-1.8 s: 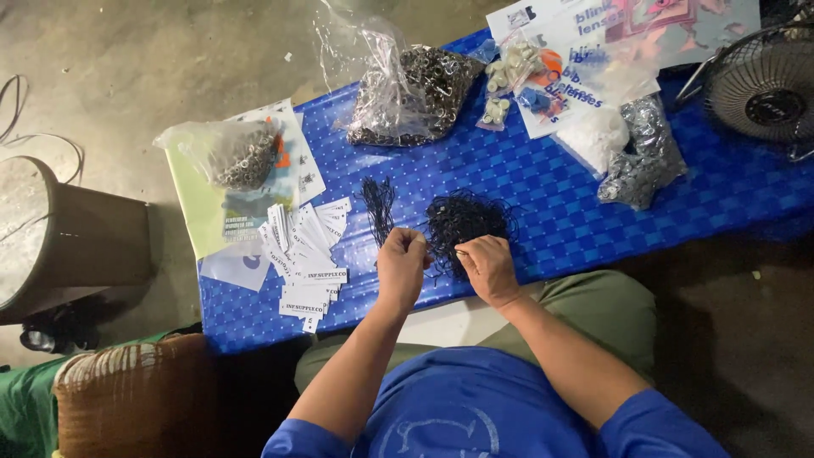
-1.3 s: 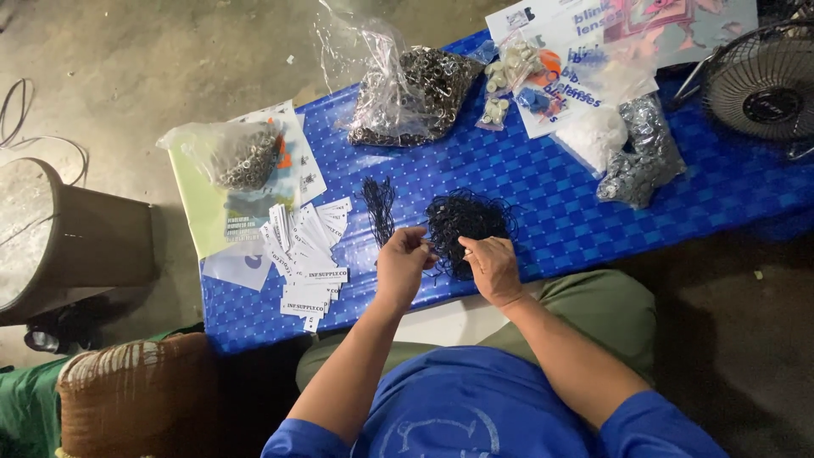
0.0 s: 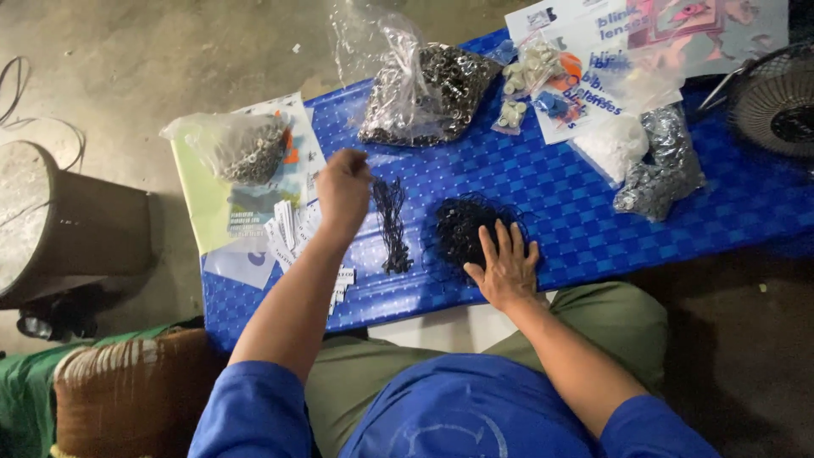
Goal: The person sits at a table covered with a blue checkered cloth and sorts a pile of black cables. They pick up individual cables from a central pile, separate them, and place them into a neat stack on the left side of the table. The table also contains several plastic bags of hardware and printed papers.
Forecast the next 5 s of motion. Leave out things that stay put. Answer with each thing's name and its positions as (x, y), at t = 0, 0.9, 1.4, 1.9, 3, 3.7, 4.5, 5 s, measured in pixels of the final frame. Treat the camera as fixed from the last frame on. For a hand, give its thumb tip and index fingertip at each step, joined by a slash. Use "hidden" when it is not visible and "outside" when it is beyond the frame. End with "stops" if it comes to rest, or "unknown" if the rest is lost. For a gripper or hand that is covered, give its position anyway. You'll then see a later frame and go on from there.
thin black cord: (376, 193) (397, 242) hidden hidden hidden hidden hidden hidden
thin black cord: hidden hidden hidden hidden (468, 256) (477, 266) (469, 248) (473, 236)
left hand: (371, 172)/(372, 161) (394, 259)/(392, 252) (436, 280)/(435, 267) (470, 273)/(474, 265) (452, 251)/(452, 238) (481, 268)/(475, 267) (451, 240)/(455, 248) (444, 231)/(448, 239)
right hand: (469, 261)/(483, 227) (467, 263)/(483, 225) (481, 254)/(493, 224) (495, 249)/(501, 224) (483, 255)/(482, 266) (480, 261)/(475, 271) (477, 252)/(478, 252) (496, 234)/(499, 239)

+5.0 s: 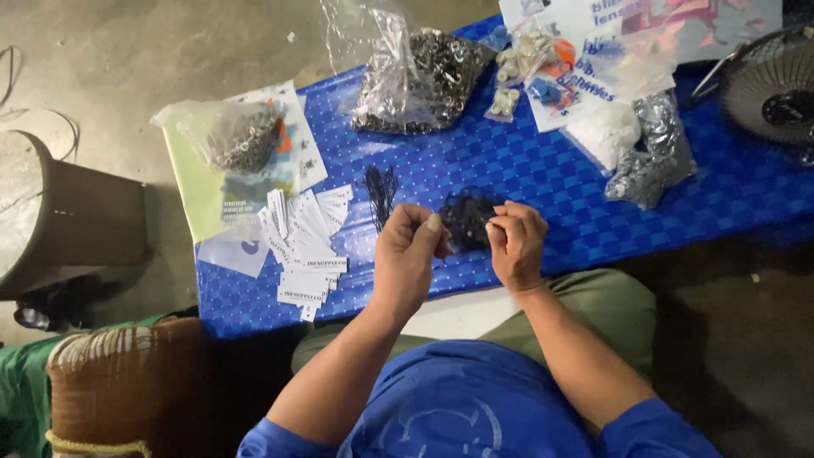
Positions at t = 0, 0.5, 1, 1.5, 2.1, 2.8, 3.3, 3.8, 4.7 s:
thin black cord: (463, 224) (433, 217) (367, 178) (379, 207) (391, 234) hidden hidden hidden hidden
thin black cord: hidden hidden hidden hidden hidden hidden hidden (455, 246) (434, 250)
left hand: (433, 218)/(437, 226) (420, 201)/(423, 209) (348, 144)/(350, 146) (369, 207)/(368, 212) (385, 251)/(384, 257) (445, 273)/(436, 268) (452, 258)/(448, 259) (449, 245)/(442, 248) (396, 245)/(398, 246)
right hand: (487, 222)/(491, 227) (479, 236)/(489, 215) (480, 236)/(490, 215) (478, 234)/(490, 212) (479, 236)/(492, 213) (489, 247)/(503, 204) (486, 247)/(501, 203) (451, 267)/(466, 228) (465, 257)/(470, 261)

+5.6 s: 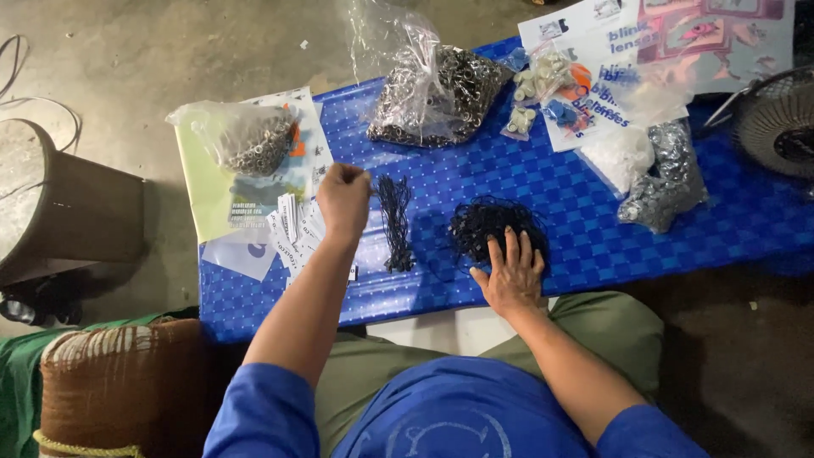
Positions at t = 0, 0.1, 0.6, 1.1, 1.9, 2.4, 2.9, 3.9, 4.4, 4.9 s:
thin black cord: (375, 198) (373, 191) (397, 232) hidden hidden hidden hidden hidden hidden hidden
thin black cord: hidden hidden hidden hidden (494, 237) (510, 233) (489, 242) (490, 293) (488, 293) (482, 296)
left hand: (369, 181)/(367, 180) (364, 170)/(361, 169) (398, 247)/(393, 248) (409, 276)/(401, 269) (434, 305)/(429, 295) (442, 298)/(437, 288) (471, 259)/(464, 245) (492, 306)/(488, 294) (482, 303)/(479, 301) (481, 304)/(480, 297)
right hand: (475, 266)/(493, 240) (473, 268)/(492, 240) (473, 270)/(493, 237) (475, 270)/(494, 239) (497, 234)/(504, 235) (509, 229)/(516, 227) (509, 233)/(507, 230) (490, 294)/(493, 293) (494, 294)/(492, 286) (485, 310)/(480, 309)

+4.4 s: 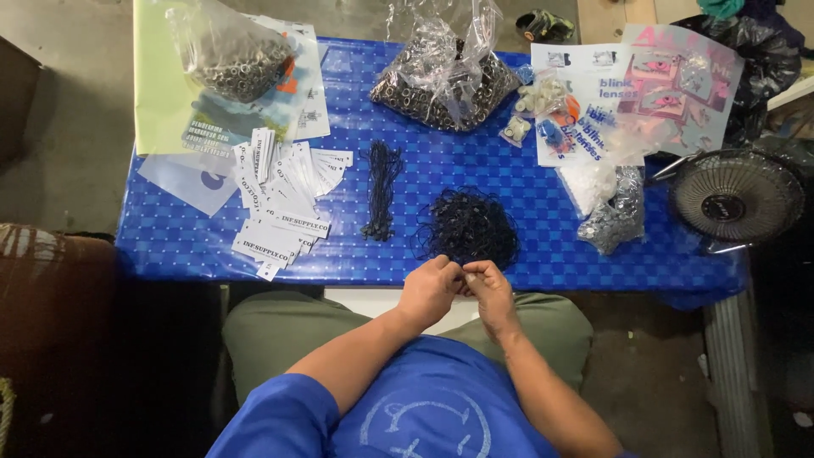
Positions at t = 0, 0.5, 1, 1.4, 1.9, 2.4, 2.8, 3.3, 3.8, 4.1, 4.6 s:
thin black cord: (463, 274) (456, 276) (413, 231) (404, 222) (394, 166) hidden hidden hidden hidden hidden hidden
left hand: (456, 281)/(455, 279) (459, 281)/(458, 275) (403, 214)/(399, 214) (406, 212)/(406, 214) (398, 139)/(396, 140) (395, 234)/(393, 225) (417, 284)/(424, 264) (412, 289)/(420, 268) (373, 270)/(350, 239) stops
right hand: (467, 276)/(465, 268) (451, 291)/(448, 288) (449, 283)/(445, 282) (444, 281)/(441, 283) (449, 277)/(442, 273) (450, 277)/(442, 272) (458, 275)/(455, 268) (456, 255)/(459, 240) (490, 244)/(492, 245) (477, 246)/(473, 236) (466, 247)/(468, 240)

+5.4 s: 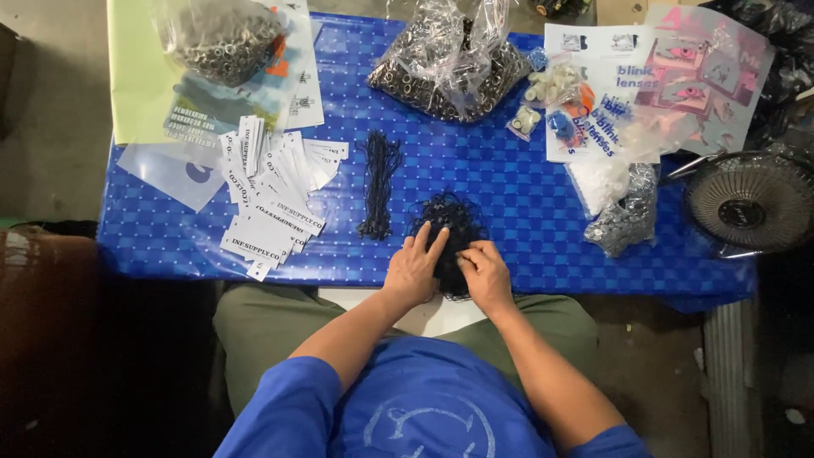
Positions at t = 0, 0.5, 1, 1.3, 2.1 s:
thin black cord: hidden hidden (473, 240) (476, 238) (462, 257)
left hand: (435, 286)/(444, 229) (435, 256)/(438, 237) (427, 250)/(423, 231) (433, 260)/(425, 220) (447, 255)/(445, 253)
right hand: (460, 260)/(460, 257) (470, 246)/(470, 235) (481, 244)/(482, 242) (484, 239)/(485, 239) (476, 264)/(473, 259)

